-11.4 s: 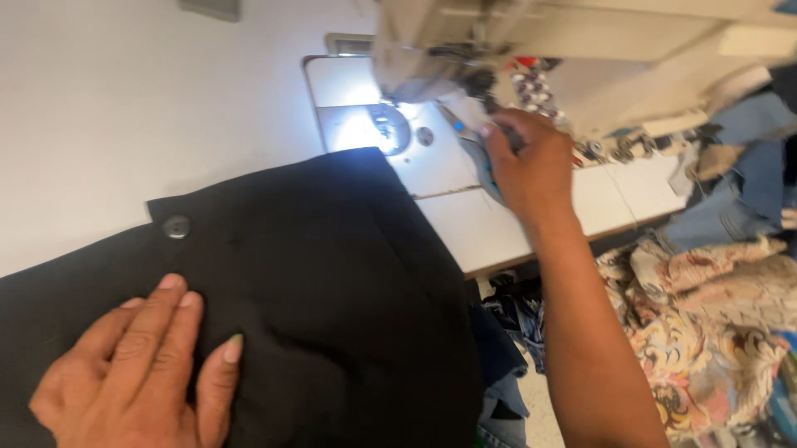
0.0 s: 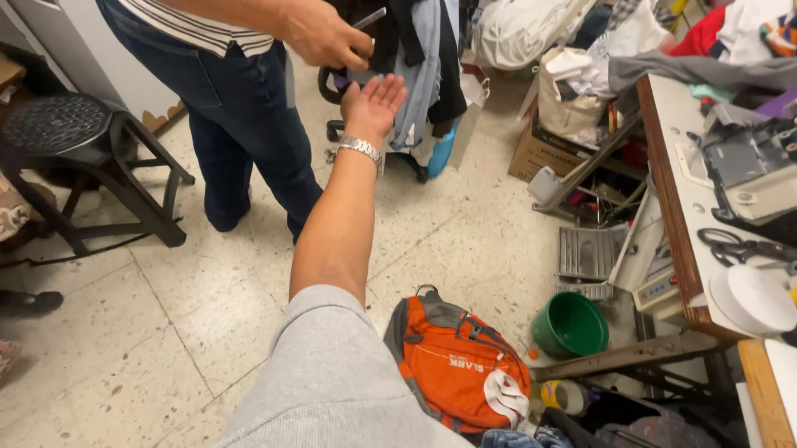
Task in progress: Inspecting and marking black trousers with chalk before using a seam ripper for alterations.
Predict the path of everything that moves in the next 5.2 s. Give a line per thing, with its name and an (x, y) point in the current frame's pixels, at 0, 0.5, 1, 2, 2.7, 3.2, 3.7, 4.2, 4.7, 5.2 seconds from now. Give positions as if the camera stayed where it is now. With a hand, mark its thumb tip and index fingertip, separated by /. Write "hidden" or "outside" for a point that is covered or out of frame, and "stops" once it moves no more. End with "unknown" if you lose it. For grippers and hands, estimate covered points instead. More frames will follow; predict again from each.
small white tailor's chalk: hidden (398, 139) (599, 300) outside outside outside outside outside outside outside
left hand: (356, 83)/(374, 80) (387, 105)/(407, 106) (622, 250)/(656, 288) outside outside outside outside outside outside outside

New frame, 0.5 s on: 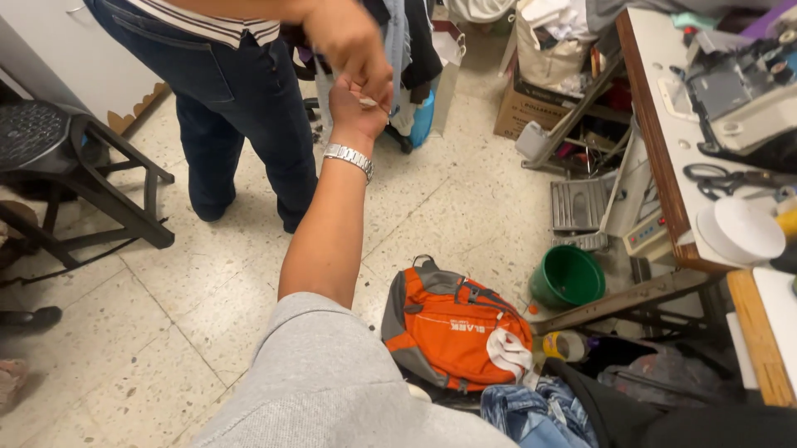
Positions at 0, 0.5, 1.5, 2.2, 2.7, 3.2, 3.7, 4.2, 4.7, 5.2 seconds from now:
small white tailor's chalk: (367, 102) (583, 245) outside outside outside outside outside outside outside outside
left hand: (351, 66)/(372, 64) (604, 192)/(640, 227) outside outside outside outside outside outside outside outside

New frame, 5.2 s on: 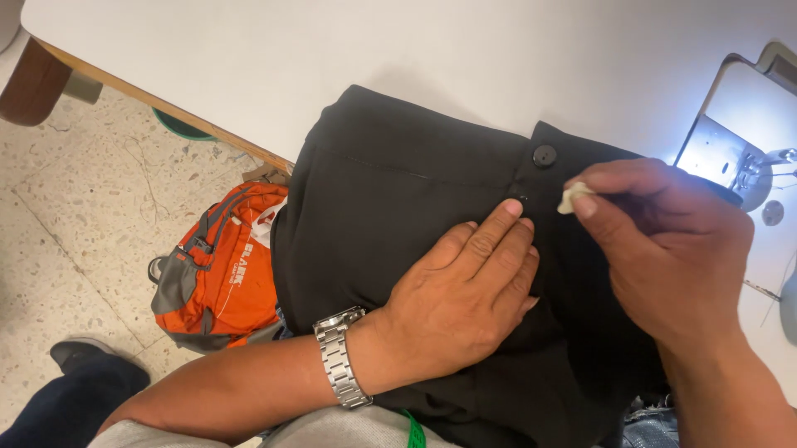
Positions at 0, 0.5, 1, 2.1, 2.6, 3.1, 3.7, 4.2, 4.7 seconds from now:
black trousers: (486, 261) (486, 261) (486, 261) (486, 261) (486, 261) (462, 267) (472, 246) (478, 263) (475, 293)
small white tailor's chalk: (573, 197) (534, 194) (520, 195) (523, 192) (657, 206) hidden hidden hidden hidden
left hand: (543, 292)/(535, 250) (538, 284)/(536, 243) (520, 278)/(528, 248) (532, 278)/(532, 247) (527, 302)/(517, 270) (540, 168)/(556, 113) (541, 172)/(554, 114) (538, 306)/(617, 248) (540, 413)/(554, 399)
right hand: (577, 195)/(587, 175) (542, 197)/(542, 187) (539, 191)/(530, 194) (553, 203)/(534, 196) (667, 212)/(681, 194) outside outside (576, 286)/(585, 260) outside

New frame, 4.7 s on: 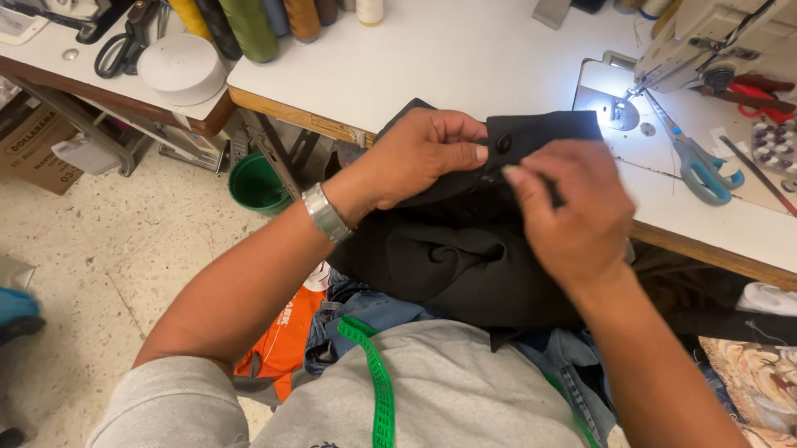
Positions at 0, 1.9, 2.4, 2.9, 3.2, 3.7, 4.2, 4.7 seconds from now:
black trousers: (473, 224) hidden (462, 234) (498, 233) (496, 230) (487, 226) stops

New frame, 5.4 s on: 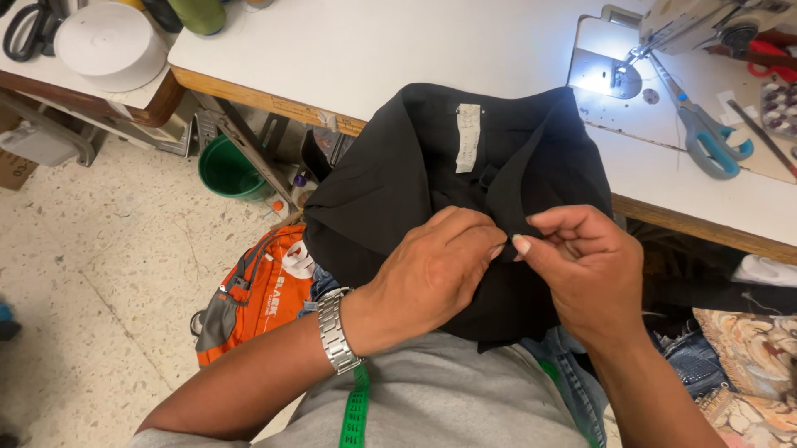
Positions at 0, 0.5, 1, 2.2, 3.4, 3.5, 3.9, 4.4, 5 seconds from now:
black trousers: (467, 212) (469, 214) (486, 226) (487, 228) (473, 241) (465, 239) (444, 241) (443, 237) (449, 238)
left hand: (491, 247)/(503, 240) (494, 268)/(500, 262) (446, 157)/(441, 141) (455, 215)/(440, 194) (503, 220)/(509, 237) (498, 226)/(496, 247) (452, 238)/(444, 262) (477, 249)/(483, 247) (451, 300)/(465, 310)
right hand: (517, 238)/(533, 223) (503, 258)/(503, 244) (535, 208)/(544, 166) (595, 168)/(641, 97) (580, 238)/(582, 156) (546, 241)/(530, 159) (533, 226)/(531, 217) (523, 249)/(526, 220) (555, 301)/(538, 296)

